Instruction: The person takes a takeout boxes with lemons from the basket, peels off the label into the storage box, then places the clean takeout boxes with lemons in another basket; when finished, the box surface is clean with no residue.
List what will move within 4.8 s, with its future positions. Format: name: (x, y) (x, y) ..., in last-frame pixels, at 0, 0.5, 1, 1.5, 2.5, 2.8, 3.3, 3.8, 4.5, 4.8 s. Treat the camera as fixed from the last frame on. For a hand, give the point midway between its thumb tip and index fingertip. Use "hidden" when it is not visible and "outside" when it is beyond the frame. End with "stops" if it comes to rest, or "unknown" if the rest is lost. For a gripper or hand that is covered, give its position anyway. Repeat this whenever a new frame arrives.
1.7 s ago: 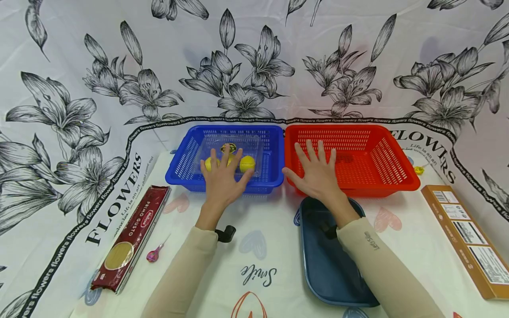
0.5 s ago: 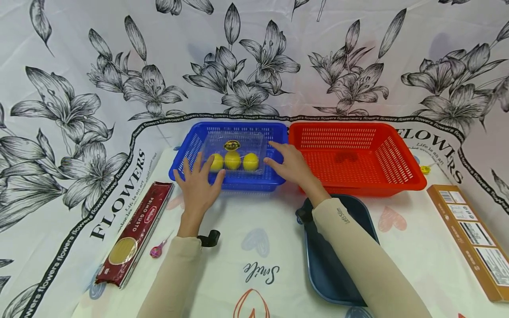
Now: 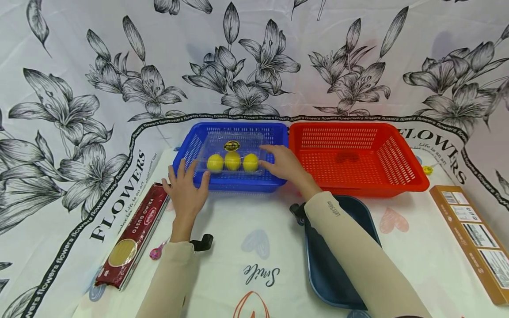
left hand: (195, 167) (182, 169) (181, 171) stops
right hand: (253, 154) (249, 155) (247, 154) (248, 145) (250, 136) (246, 140) (243, 145) (242, 146) (245, 137) (253, 132)

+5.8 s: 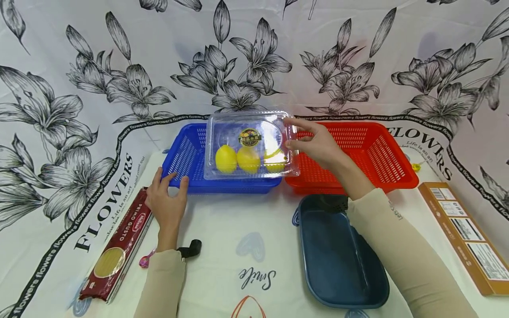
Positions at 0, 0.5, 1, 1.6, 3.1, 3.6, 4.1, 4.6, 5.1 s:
clear plastic takeout box with lemons: (251, 146) (261, 160) (261, 185) (254, 219) (244, 230) stops
round black and gold label sticker: (250, 138) (260, 154) (260, 179) (250, 215) (243, 221) stops
left hand: (174, 175) (174, 175) (174, 175) (174, 174) (175, 174) (184, 167) (222, 205) (223, 217) (223, 219)
right hand: (280, 131) (294, 147) (296, 173) (285, 206) (272, 223) (276, 204) (262, 198) (247, 209) (238, 218)

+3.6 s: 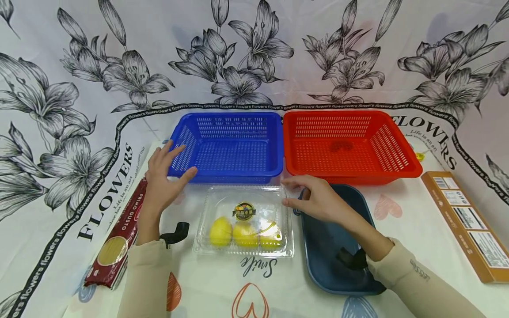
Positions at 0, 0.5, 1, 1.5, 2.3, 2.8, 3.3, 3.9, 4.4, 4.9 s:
round black and gold label sticker: (244, 211) (244, 211) (244, 211) (244, 211) (244, 211) (245, 212) (247, 212) (276, 198) (306, 198) (318, 208)
left hand: (183, 157) (223, 196) (223, 208) (224, 210) unknown
right hand: (277, 194) (263, 189) (247, 200) (239, 209) (239, 211) (242, 215) (239, 208) (272, 195) (300, 193) (311, 203)

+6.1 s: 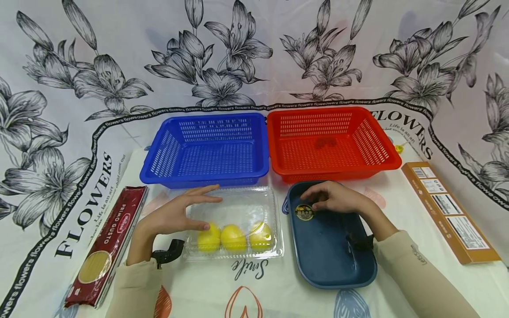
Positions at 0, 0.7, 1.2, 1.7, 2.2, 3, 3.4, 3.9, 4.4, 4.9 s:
clear plastic takeout box with lemons: (234, 223) (234, 223) (234, 223) (234, 223) (234, 224) (232, 223) (242, 205) (267, 166) (291, 144) (303, 136)
right hand: (303, 205) (329, 180) (366, 155) (380, 151) stops

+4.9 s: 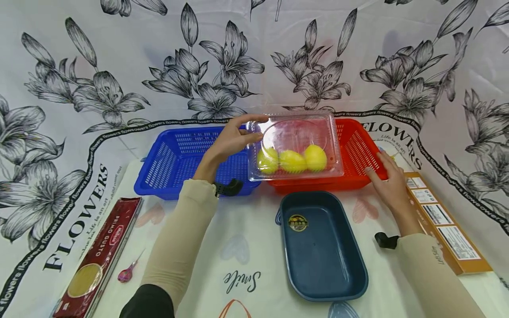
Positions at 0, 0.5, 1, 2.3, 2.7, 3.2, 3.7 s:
clear plastic takeout box with lemons: (293, 146) (305, 141) (312, 144) (317, 149) stops
left hand: (260, 127) (273, 121) (285, 126) (292, 133) stops

